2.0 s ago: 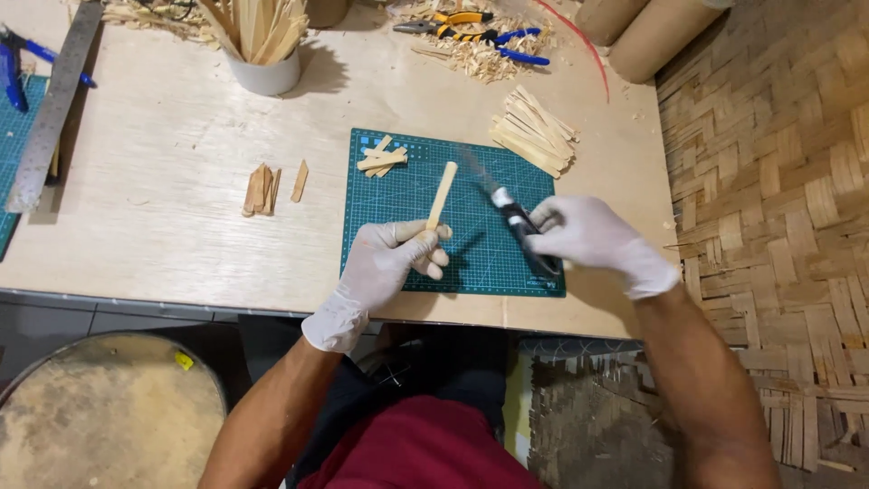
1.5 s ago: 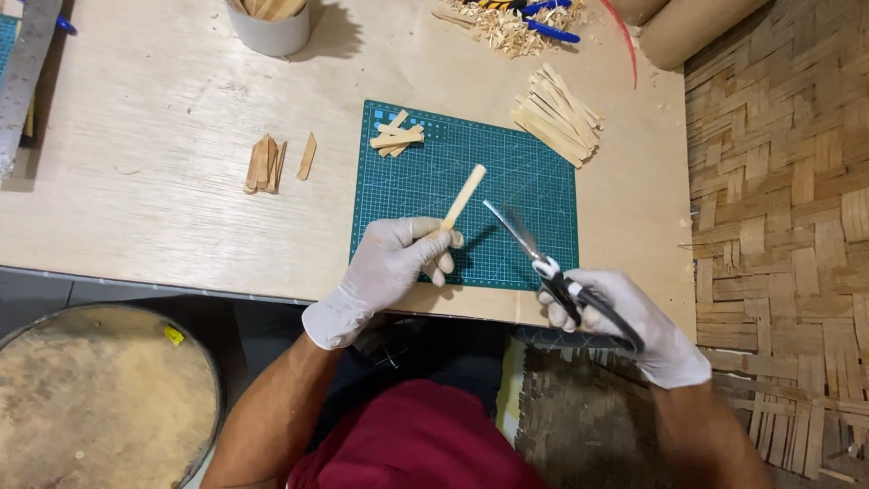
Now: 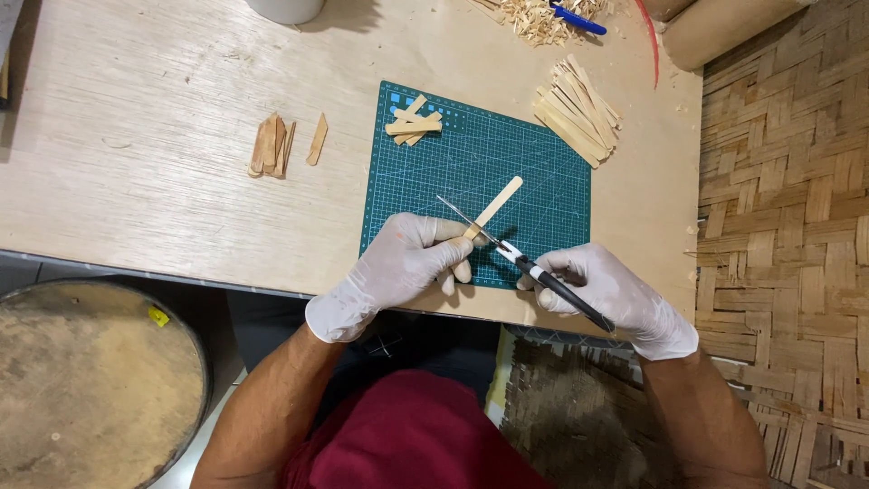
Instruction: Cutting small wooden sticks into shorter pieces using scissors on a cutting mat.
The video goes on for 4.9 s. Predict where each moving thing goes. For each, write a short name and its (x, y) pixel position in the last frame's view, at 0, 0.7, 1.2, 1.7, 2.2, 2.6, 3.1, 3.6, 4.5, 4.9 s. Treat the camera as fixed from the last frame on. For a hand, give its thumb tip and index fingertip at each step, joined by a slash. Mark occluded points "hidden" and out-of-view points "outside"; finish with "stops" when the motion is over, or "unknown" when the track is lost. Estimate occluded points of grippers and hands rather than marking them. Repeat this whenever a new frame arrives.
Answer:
black and white scissors: (527, 266) (532, 252) (552, 239) (549, 234) (557, 231) (575, 226) (615, 183) (623, 219) stops
flat wooden craft stick: (483, 217) (477, 214) (476, 217) (474, 218) (475, 217) (464, 230) (435, 192) (431, 185) (438, 191) (448, 194)
short wooden stick piece: hidden hidden hidden hidden hidden (466, 142) (466, 142) (462, 158) (455, 189) (461, 182)
left hand: (475, 246)/(485, 242) (474, 238)/(485, 243) (474, 240)/(478, 247) (475, 237)/(477, 245) (474, 232)/(477, 243) (475, 231)/(478, 244) (448, 203)/(450, 196) (445, 196)/(431, 179) (455, 198)/(442, 184) (461, 206)/(449, 188)
right hand: (525, 292)/(531, 294) (520, 289)/(546, 310) (508, 270)/(535, 306) (506, 278)/(528, 306) (512, 275)/(528, 304) (516, 272)/(529, 295) (533, 200)/(532, 189) (442, 159)/(450, 160) (448, 188)/(447, 171) (454, 186)/(461, 171)

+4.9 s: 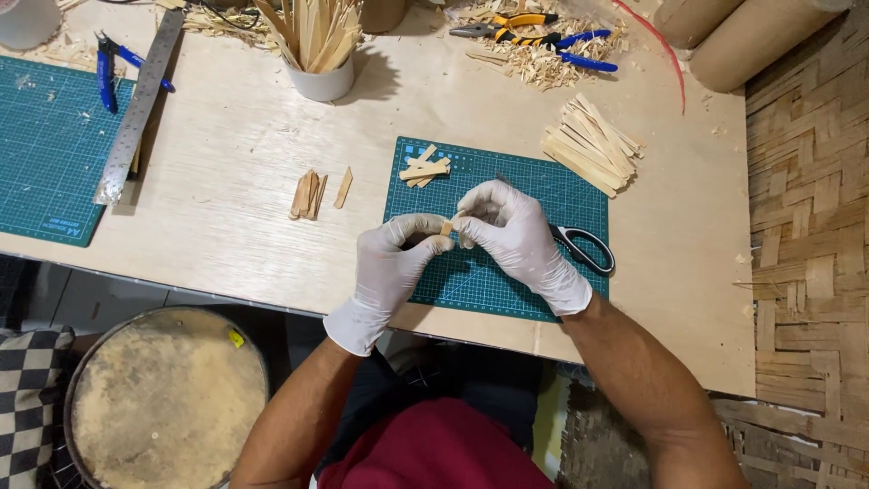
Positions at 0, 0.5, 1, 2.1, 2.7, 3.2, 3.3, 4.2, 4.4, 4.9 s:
flat wooden craft stick: (445, 228) (451, 222) (453, 221) (452, 225) (446, 225) (436, 222) (431, 218) (436, 219) (422, 216) (427, 219)
short wooden stick piece: (458, 217) (454, 221) (456, 221) (455, 225) (449, 225) (438, 225) stops
left hand: (458, 238)/(446, 223) (459, 229)/(452, 215) (456, 225)/(451, 215) (454, 232)/(453, 223) (448, 232)/(448, 226) (454, 224)/(442, 214) (444, 218)/(433, 209) (450, 219)/(438, 202) (428, 208)/(425, 196) (434, 213)/(432, 208)
right hand: (451, 221)/(456, 207) (458, 222)/(451, 207) (453, 228)/(454, 208) (451, 230)/(449, 214) (452, 231)/(450, 196) (457, 222)/(449, 202) (449, 234)/(446, 220) (447, 241)/(449, 224) (447, 235)/(446, 217) (448, 232)/(443, 236)

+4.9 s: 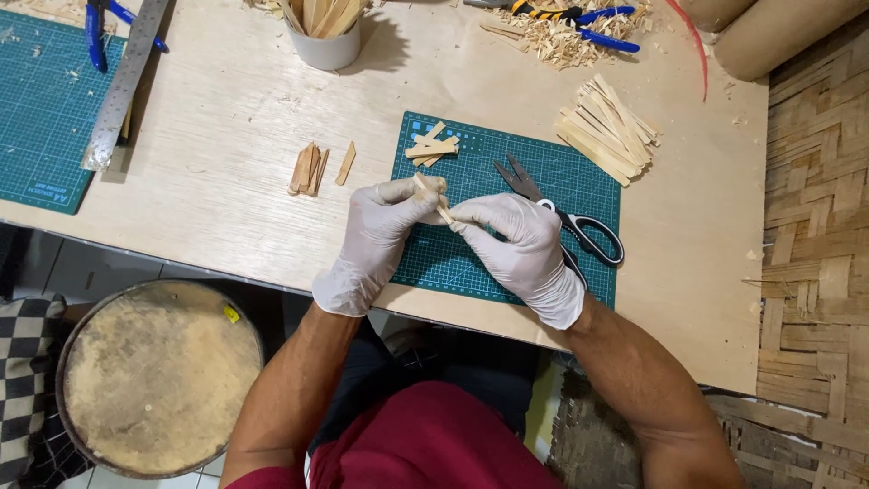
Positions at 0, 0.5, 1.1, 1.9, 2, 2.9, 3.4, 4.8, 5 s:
flat wooden craft stick: (433, 198) (435, 200) (436, 196) (458, 191) (458, 192) (461, 204) (459, 204) (459, 201) (464, 209)
short wooden stick piece: (439, 205) (440, 207) (439, 199) (460, 191) (460, 192) (464, 204) (461, 205) (461, 201) (465, 209)
left hand: (440, 192)/(437, 187) (441, 194)/(440, 194) (452, 193)/(437, 181) (469, 200)/(456, 185) (468, 201)/(457, 187) (456, 205)/(452, 203) (460, 206)/(460, 202) (461, 211)/(459, 199) (467, 225)/(467, 212)
right hand: (455, 213)/(450, 217) (451, 215)/(451, 214) (446, 204)/(450, 201) (450, 207)/(454, 199) (452, 209)/(454, 197) (458, 198)/(457, 195) (459, 199)/(456, 195) (458, 195)/(457, 186) (463, 210)/(465, 195)

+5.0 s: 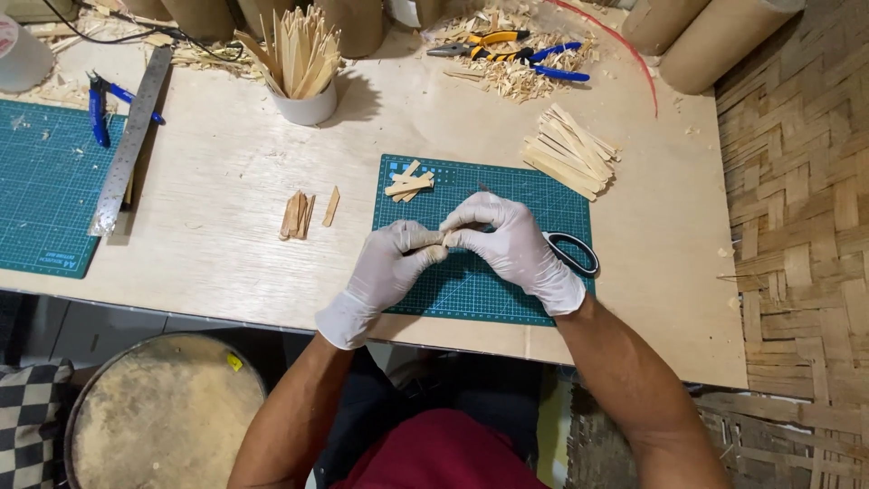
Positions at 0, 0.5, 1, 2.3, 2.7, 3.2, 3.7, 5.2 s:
black and white scissors: (551, 243) (551, 243) (551, 243) (551, 243) (551, 243) (551, 243) (551, 243) (514, 241)
flat wooden craft stick: (443, 238) (440, 232) (463, 231) (469, 208) (464, 208) (466, 210) (469, 208) (446, 195)
short wooden stick piece: (444, 238) (442, 232) (412, 209) hidden hidden hidden hidden hidden
left hand: (448, 252)/(447, 240) (448, 245)/(443, 232) (431, 225)/(425, 212) (469, 214)/(472, 210) (459, 220)/(463, 216) (463, 216)/(471, 211) (467, 213)/(470, 211) (445, 195)/(454, 199)
right hand: (441, 239)/(440, 225) (438, 237)/(444, 206) (456, 220)/(460, 199) (472, 216)/(470, 199) (465, 208)/(464, 193) (462, 205)/(461, 196) (469, 210)/(466, 190) (531, 275)/(556, 263)

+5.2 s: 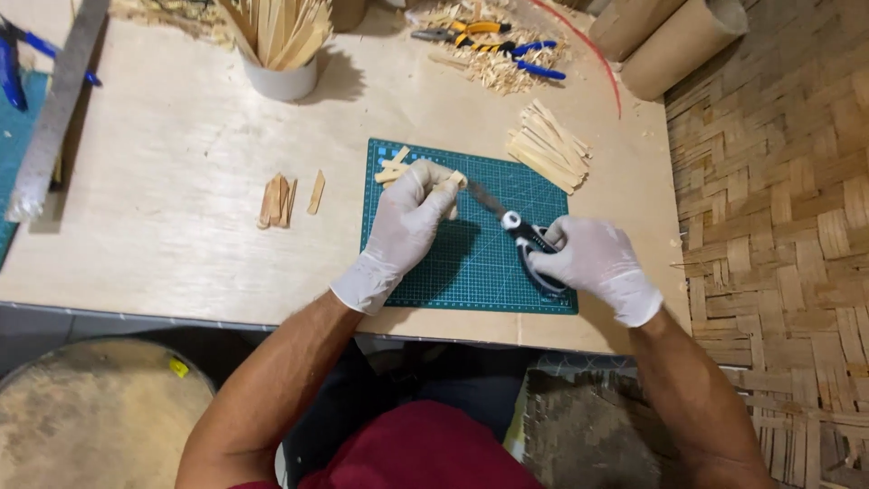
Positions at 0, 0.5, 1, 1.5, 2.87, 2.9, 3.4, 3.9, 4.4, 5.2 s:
black and white scissors: (520, 230) (532, 222) (490, 204) (491, 210) (493, 219) stops
flat wooden craft stick: (458, 182) (456, 183) (429, 186) (435, 185) (453, 179) stops
left hand: (457, 182)/(466, 187) (459, 181)/(474, 180) (444, 173)/(453, 177) (453, 178)/(460, 186) (457, 178)/(461, 185) (457, 178)/(461, 185) (453, 180)/(461, 186) (449, 184)/(456, 193) (450, 192)/(455, 202) (457, 179)/(465, 184)
right hand: (526, 264)/(545, 251) (522, 283)/(524, 227) (487, 229)/(510, 198) (495, 229)/(515, 204) (495, 246)/(495, 248) (495, 246)/(495, 248) (496, 245)/(495, 246) (488, 254)/(497, 255) (482, 253)/(492, 247) (487, 248)/(499, 228)

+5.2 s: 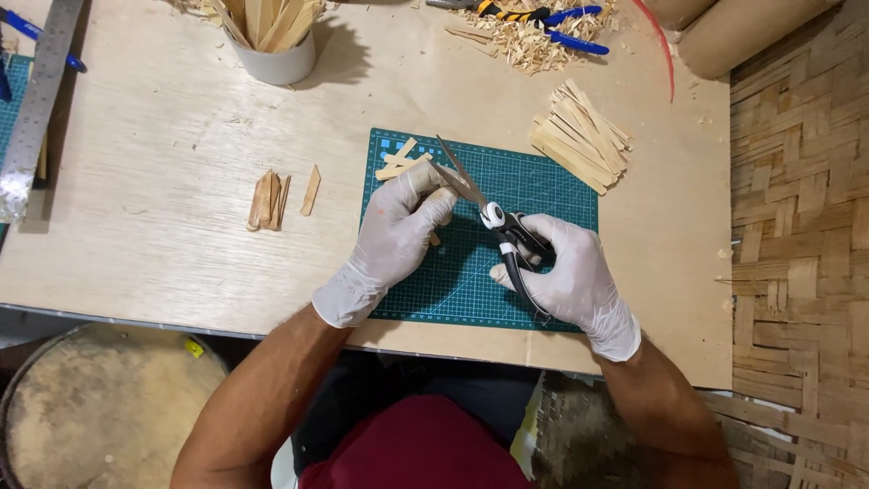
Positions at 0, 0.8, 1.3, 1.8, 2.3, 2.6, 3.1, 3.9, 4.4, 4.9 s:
black and white scissors: (500, 225) (498, 232) (516, 216) (502, 231) (501, 233) (501, 234) (501, 234) (509, 223) (503, 232) (490, 233)
flat wooden craft stick: (449, 192) (455, 199) (457, 194) (447, 201) (449, 201) (449, 201) (444, 201) (460, 198) (443, 170) (455, 189)
left hand: (459, 187)/(469, 193) (459, 196)/(458, 210) (461, 195)/(463, 178) (465, 195)/(465, 210) (461, 195)/(469, 207) (459, 197)/(467, 209) (460, 194)/(463, 214) (458, 193)/(467, 210) (449, 171)/(445, 162) (464, 195)/(451, 182)
right hand: (493, 263)/(509, 241) (495, 254)/(515, 249) (495, 251)/(519, 227) (500, 257)/(517, 239) (498, 259)/(512, 245) (496, 261)/(513, 249) (499, 257)/(520, 249) (502, 254)/(530, 258) (520, 259)/(529, 230) (441, 227)/(460, 172)

